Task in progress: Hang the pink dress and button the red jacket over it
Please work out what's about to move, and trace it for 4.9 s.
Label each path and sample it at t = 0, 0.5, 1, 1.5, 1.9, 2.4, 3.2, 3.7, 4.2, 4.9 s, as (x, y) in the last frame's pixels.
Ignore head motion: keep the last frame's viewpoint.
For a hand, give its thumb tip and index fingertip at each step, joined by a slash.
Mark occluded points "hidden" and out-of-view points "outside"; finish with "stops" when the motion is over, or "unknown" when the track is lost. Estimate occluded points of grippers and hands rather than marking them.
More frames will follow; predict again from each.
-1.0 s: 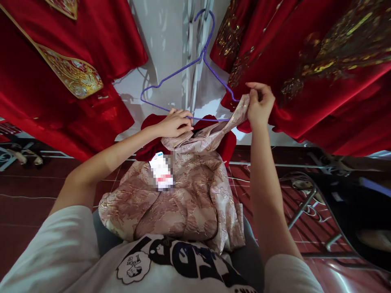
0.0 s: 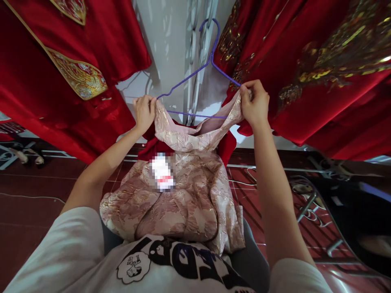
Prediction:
pink brocade dress: (186, 182) (186, 181) (182, 183) (182, 183) (183, 182) (185, 181) (178, 184) (180, 187) (182, 190) (182, 190)
red jacket: (153, 146) (153, 146) (153, 146) (153, 146) (151, 133) (172, 108) (180, 99) (179, 98) (191, 98) (201, 99)
purple hanger: (206, 85) (206, 85) (201, 86) (200, 87) (199, 86) (200, 85) (194, 84) hidden hidden (203, 71)
left hand: (158, 97)/(158, 102) (142, 102)/(141, 109) (163, 80)/(160, 87) (150, 115)/(147, 117) (143, 105)/(142, 109) (154, 80)/(152, 78) (188, 68)/(189, 68) (184, 92)/(181, 90) (188, 89)/(185, 89) (190, 91)/(190, 89)
right hand: (242, 87)/(239, 90) (241, 88)/(239, 90) (235, 91)/(233, 95) (233, 92)/(231, 95) (233, 92)/(230, 96) (234, 93)/(233, 96) (228, 90)/(228, 100) unknown

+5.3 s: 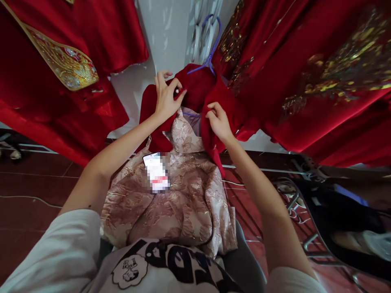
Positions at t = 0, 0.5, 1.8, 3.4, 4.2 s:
red jacket: (197, 98) (197, 104) (197, 104) (194, 109) (195, 110)
left hand: (187, 90)/(184, 88) (193, 97)/(196, 108) (188, 120)/(195, 117) (193, 117)/(196, 115) (197, 118)/(196, 115)
right hand: (204, 111)/(206, 113) (200, 101)/(198, 109) (205, 120)/(206, 116) (196, 115)/(200, 109) (199, 116)/(200, 111)

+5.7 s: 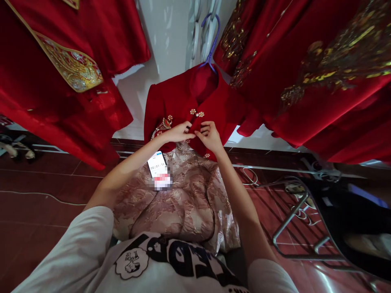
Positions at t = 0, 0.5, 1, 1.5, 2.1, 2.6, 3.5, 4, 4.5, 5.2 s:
left hand: (193, 137)/(190, 132) (192, 128)/(189, 135) (175, 128)/(174, 124) (173, 131)/(171, 122) (174, 124)/(176, 119) (172, 123)/(174, 120) (172, 128)/(175, 120) (172, 123)/(175, 121) (170, 133)/(169, 129) (165, 146)/(168, 144)
right hand: (194, 131)/(202, 125) (188, 136)/(196, 131) (179, 135)/(186, 127) (177, 124)/(180, 119) (177, 122)/(178, 118) (178, 122)/(177, 119) (178, 123)/(179, 120) (178, 122)/(178, 120) (182, 129)/(181, 128) (185, 150)/(185, 144)

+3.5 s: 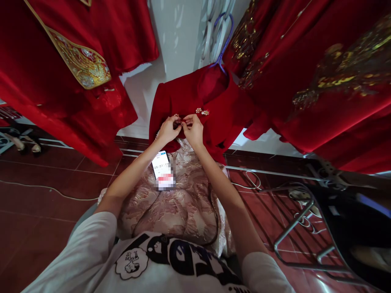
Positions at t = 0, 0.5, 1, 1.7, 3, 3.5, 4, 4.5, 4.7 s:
left hand: (178, 127)/(181, 120) (177, 123)/(180, 121) (175, 133)/(174, 129) (169, 145)/(173, 143) (169, 143)/(171, 141) (167, 143)/(168, 139) (172, 144)/(173, 142) (174, 145)/(173, 145) (173, 144)/(173, 146)
right hand: (184, 123)/(185, 120) (183, 122)/(184, 120) (188, 129)/(186, 128) (190, 150)/(190, 145) (174, 141)/(177, 142) (178, 153)/(180, 144) (179, 153)/(179, 145) (175, 157)/(176, 142) (175, 157)/(175, 142)

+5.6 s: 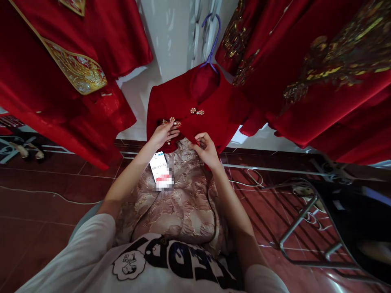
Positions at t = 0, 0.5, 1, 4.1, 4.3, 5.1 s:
pink brocade dress: (177, 201) (177, 201) (177, 201) (183, 183) (183, 182) (181, 188)
red jacket: (192, 113) (191, 114) (189, 113) (150, 131) stops
purple hanger: (208, 63) (208, 63) (208, 63) (208, 82) (207, 83) (205, 82)
left hand: (176, 119)/(177, 124) (178, 121)/(177, 123) (193, 120)/(191, 120) (155, 85)/(154, 108) (169, 83)/(166, 87) unknown
right hand: (190, 144)/(196, 139) (186, 146)/(192, 141) (203, 139)/(213, 141) (250, 96)/(249, 93) (248, 96)/(243, 95) (240, 123)/(237, 126)

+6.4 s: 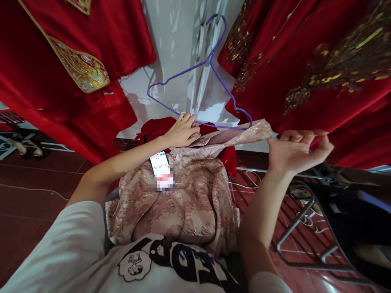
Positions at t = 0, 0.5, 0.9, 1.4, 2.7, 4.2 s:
pink brocade dress: (180, 192) (184, 187) (185, 186) (184, 182) (184, 181) (183, 187)
red jacket: (158, 130) (158, 130) (158, 130) (158, 130) (151, 135) (187, 95)
purple hanger: (205, 88) (210, 85) (211, 84) (210, 82) (206, 83) (204, 84)
left hand: (198, 134)/(195, 133) (210, 134)/(207, 136) (213, 127)/(213, 130) (153, 106)/(150, 105) (143, 126)/(138, 125) (181, 90)/(179, 89)
right hand: (326, 134)/(321, 135) (265, 91)/(262, 91) (241, 98)/(242, 90) (239, 90)/(245, 93) (233, 92)/(237, 95) (213, 101)/(217, 91)

